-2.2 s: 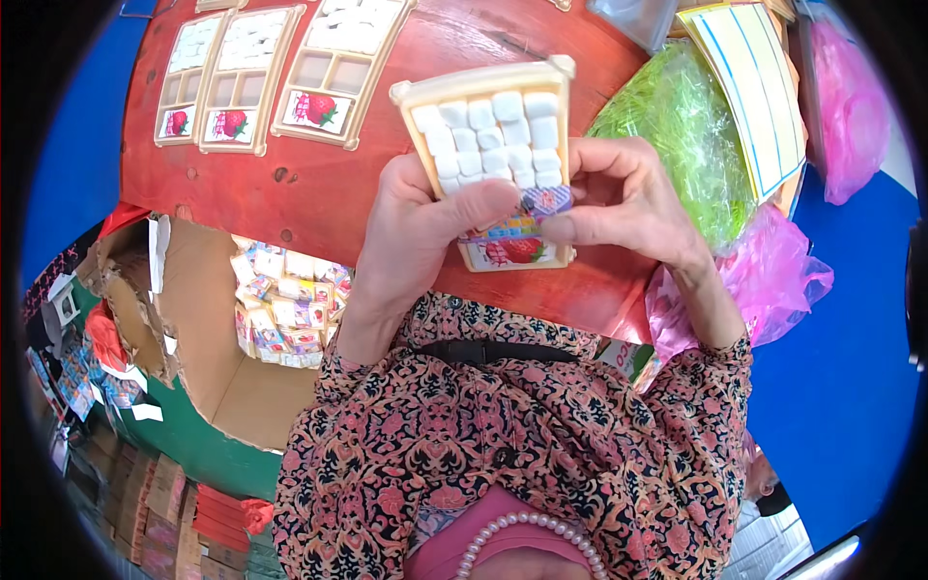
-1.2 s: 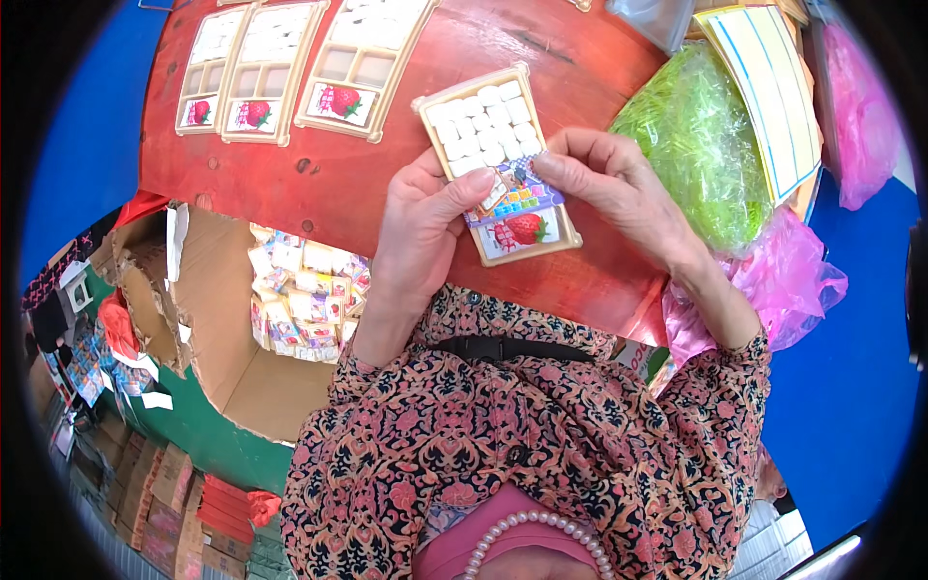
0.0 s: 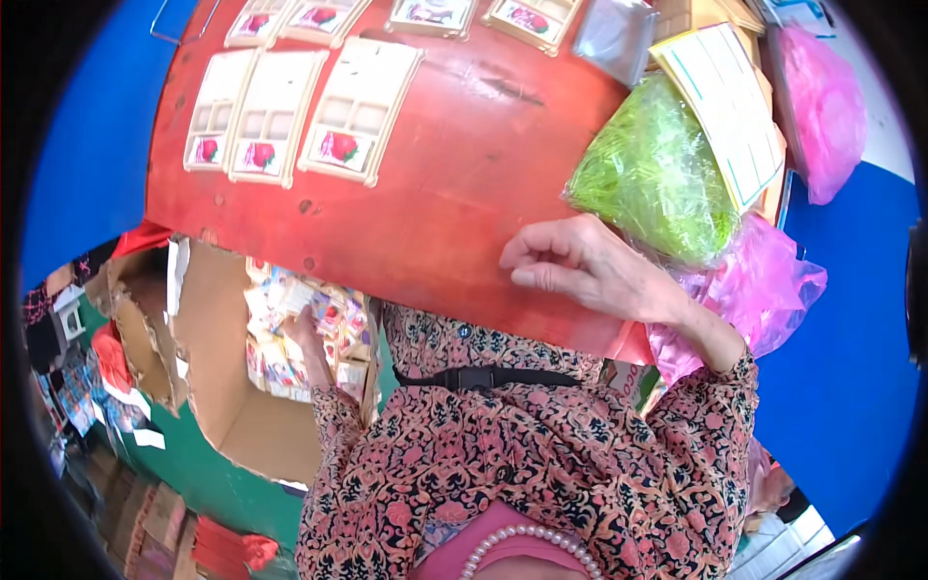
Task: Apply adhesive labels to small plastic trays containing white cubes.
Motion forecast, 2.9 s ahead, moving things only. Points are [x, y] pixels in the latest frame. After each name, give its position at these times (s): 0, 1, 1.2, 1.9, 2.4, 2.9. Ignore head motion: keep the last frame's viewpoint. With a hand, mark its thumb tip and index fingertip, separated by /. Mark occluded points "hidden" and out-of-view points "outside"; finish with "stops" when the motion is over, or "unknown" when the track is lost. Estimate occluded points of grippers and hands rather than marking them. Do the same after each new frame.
folded sheet of adhesive labels: [725, 113] [754, 102] [756, 90] [663, 224] [668, 238] [662, 236]
purple adhesive label: hidden [786, 97] [771, 106] [679, 160] [661, 180] [652, 174]
left hand: [318, 296]/[314, 300] [564, 141]/[574, 137] [640, 115]/[645, 122] [646, 218]/[661, 185] [651, 212]/[660, 201] [651, 216]/[646, 203]
right hand: [532, 273]/[530, 267] [741, 163]/[751, 146] [768, 177]/[773, 150] [677, 197]/[695, 141] [669, 210]/[674, 168] [676, 220]/[677, 184]

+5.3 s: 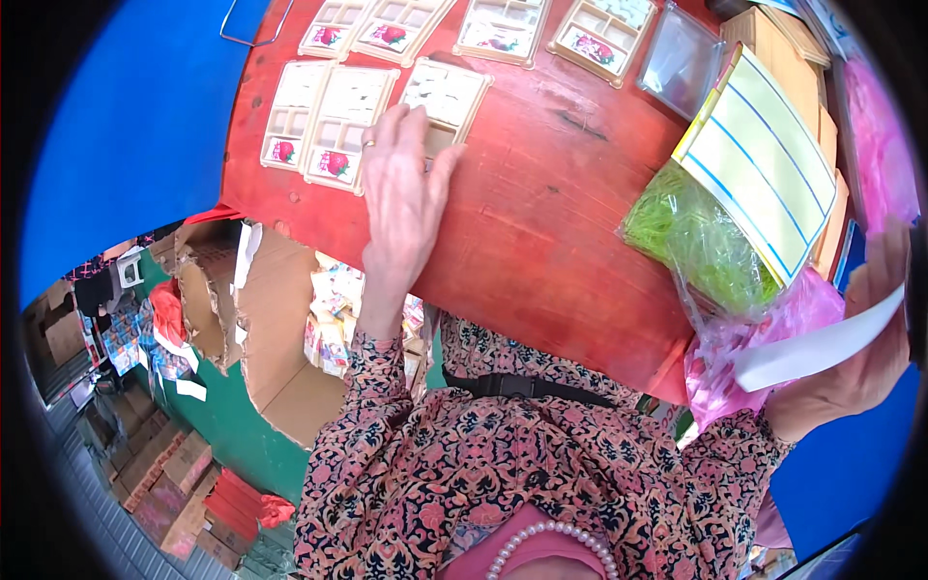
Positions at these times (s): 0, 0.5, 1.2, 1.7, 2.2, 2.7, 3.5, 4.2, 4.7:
beige tray of white cubes: [435, 116] [473, 146] [517, 200] [517, 200] [517, 200] [517, 200] [517, 200] [464, 262] [452, 279]
purple adhesive label: hidden [785, 313] [570, 242] [504, 229] [500, 222] [508, 213] [507, 217] [463, 281] [455, 296]
left hand: [446, 143]/[419, 107] [494, 174]/[461, 129] [605, 340]/[585, 196] [466, 195]/[476, 160] [467, 199]/[452, 176] [477, 191]/[467, 183] [474, 198]/[460, 187] [430, 286]/[415, 281] [434, 312]/[435, 294]

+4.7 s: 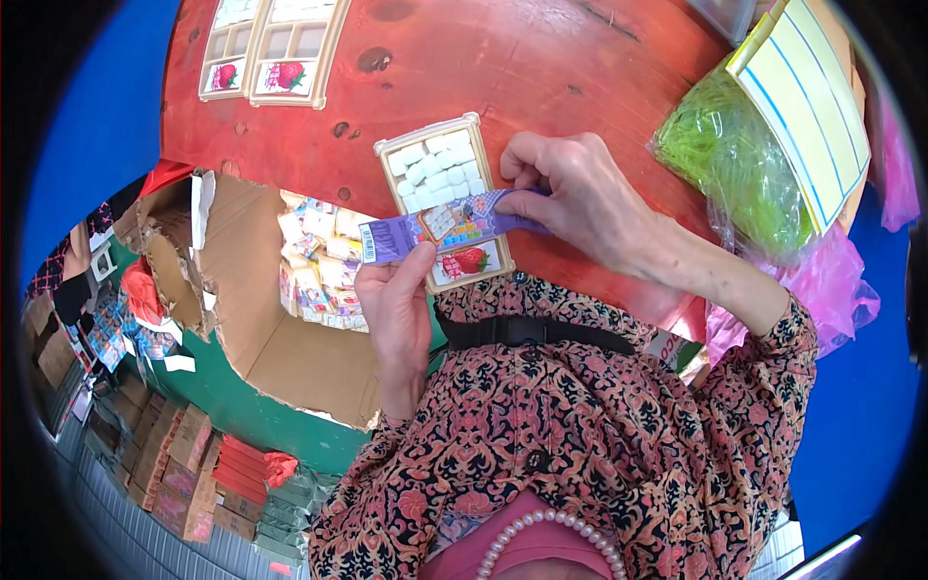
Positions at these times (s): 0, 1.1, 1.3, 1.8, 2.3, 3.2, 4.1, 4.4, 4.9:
folded sheet of adhesive labels: [805, 110] [805, 110] [805, 110] [805, 110] [805, 110] [805, 110] [805, 110] [816, 113] [732, 131]
beige tray of white cubes: [447, 203] [598, 110] [650, 121] [769, 279] [766, 271] [568, 140] [336, 237] hidden hidden
purple adhesive label: [450, 223] [564, 162] [603, 171] [695, 300] [700, 292] [575, 191] hidden hidden hidden
left hand: [423, 245]/[422, 223] [511, 132]/[534, 115] [591, 158]/[592, 135] [690, 285]/[695, 266] [698, 279]/[695, 245] [547, 195]/[523, 123] [349, 246]/[344, 235] [291, 226]/[272, 214] [561, 96]/[631, 85]
right hand: [510, 200]/[520, 177] [626, 136]/[579, 109] [666, 137]/[611, 113] [774, 240]/[724, 246] [766, 226]/[705, 231] [609, 192]/[584, 143] unknown

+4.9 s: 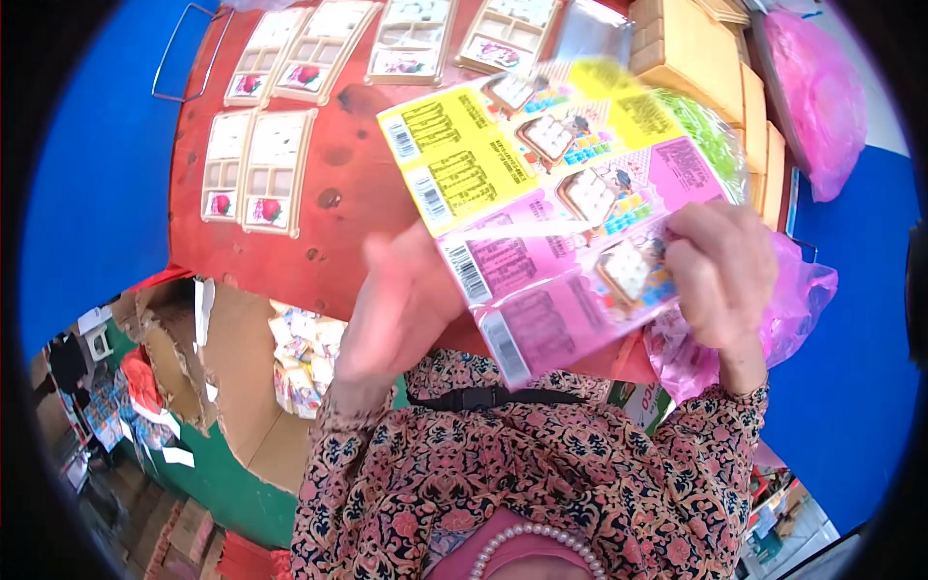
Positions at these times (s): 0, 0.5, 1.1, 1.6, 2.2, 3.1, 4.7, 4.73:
folded sheet of adhesive labels: [551, 210] [598, 156] [667, 130] [663, 120] [658, 109] [662, 114] [616, 119] [622, 108]
pink adhesive label: [594, 302] [608, 235] [657, 202] [642, 183] [633, 174] [634, 176] [666, 149] [685, 148]
left hand: [394, 246]/[488, 197] [514, 134]/[542, 121] [586, 190]/[587, 150] [591, 192]/[573, 133] [571, 176]/[565, 140] [573, 172]/[582, 162] [534, 146]/[533, 150] [532, 142]/[532, 146]
right hand: [662, 265]/[679, 238] [664, 235]/[651, 195] [614, 244]/[619, 179] [604, 212]/[603, 159] [602, 198]/[597, 160] [602, 190]/[597, 163] [692, 140]/[674, 134] [738, 138]/[718, 130]

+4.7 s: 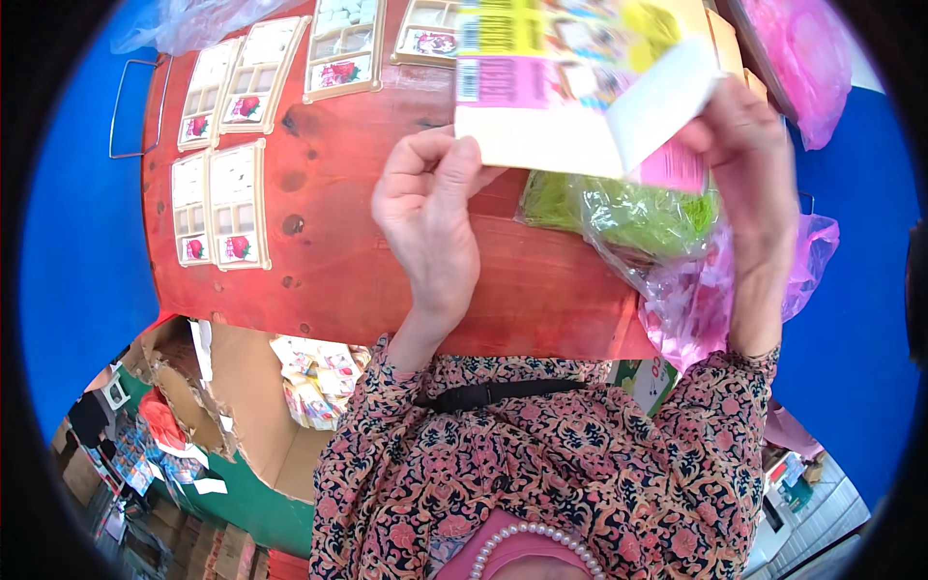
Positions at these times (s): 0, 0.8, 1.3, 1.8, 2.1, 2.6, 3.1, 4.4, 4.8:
folded sheet of adhesive labels: [577, 80] [663, 69] stops
beige tray of white cubes: [431, 29] [431, 29] [452, 14] [442, 157] [422, 204] [422, 204] [422, 204] [422, 204] [390, 276]
pink adhesive label: [660, 113] [723, 105] [760, 103] [724, 209] [649, 273] [382, 266] [419, 257] [423, 218] [403, 294]
left hand: [479, 136]/[482, 139] [629, 85]/[616, 94] [492, 25]/outside [468, 209]/[432, 157] [407, 274]/[359, 236] [393, 387]/[364, 265] [347, 257]/[343, 244] [364, 206]/[350, 207] [352, 298]/[333, 302]

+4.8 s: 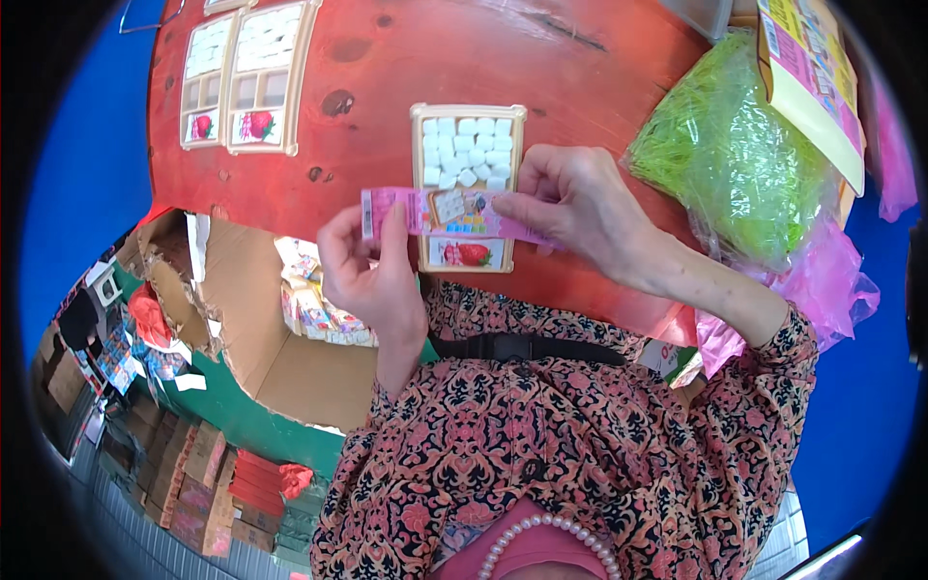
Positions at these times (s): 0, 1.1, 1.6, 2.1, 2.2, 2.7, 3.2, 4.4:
beige tray of white cubes: [467, 188] [405, 232] [463, 155] [656, 165] [709, 198] [779, 261] [777, 244] [786, 212]
pink adhesive label: [461, 213] [423, 245] [472, 199] [560, 235] [604, 254] [705, 300] [713, 279] [729, 253]
left hand: [393, 207]/[368, 207] [404, 273]/[390, 232] [463, 230]/[434, 178] [575, 274]/[570, 223] [616, 309]/[615, 261] [689, 325]/[695, 293] [703, 271]/[697, 270] [694, 237]/[683, 235]
right hand: [503, 197]/[534, 210] [480, 222]/[508, 192] [551, 162]/[511, 136] [668, 167]/[611, 129] [694, 207]/[633, 147] [751, 230]/[691, 199] [756, 268]/[685, 200] [756, 183]/[679, 162]

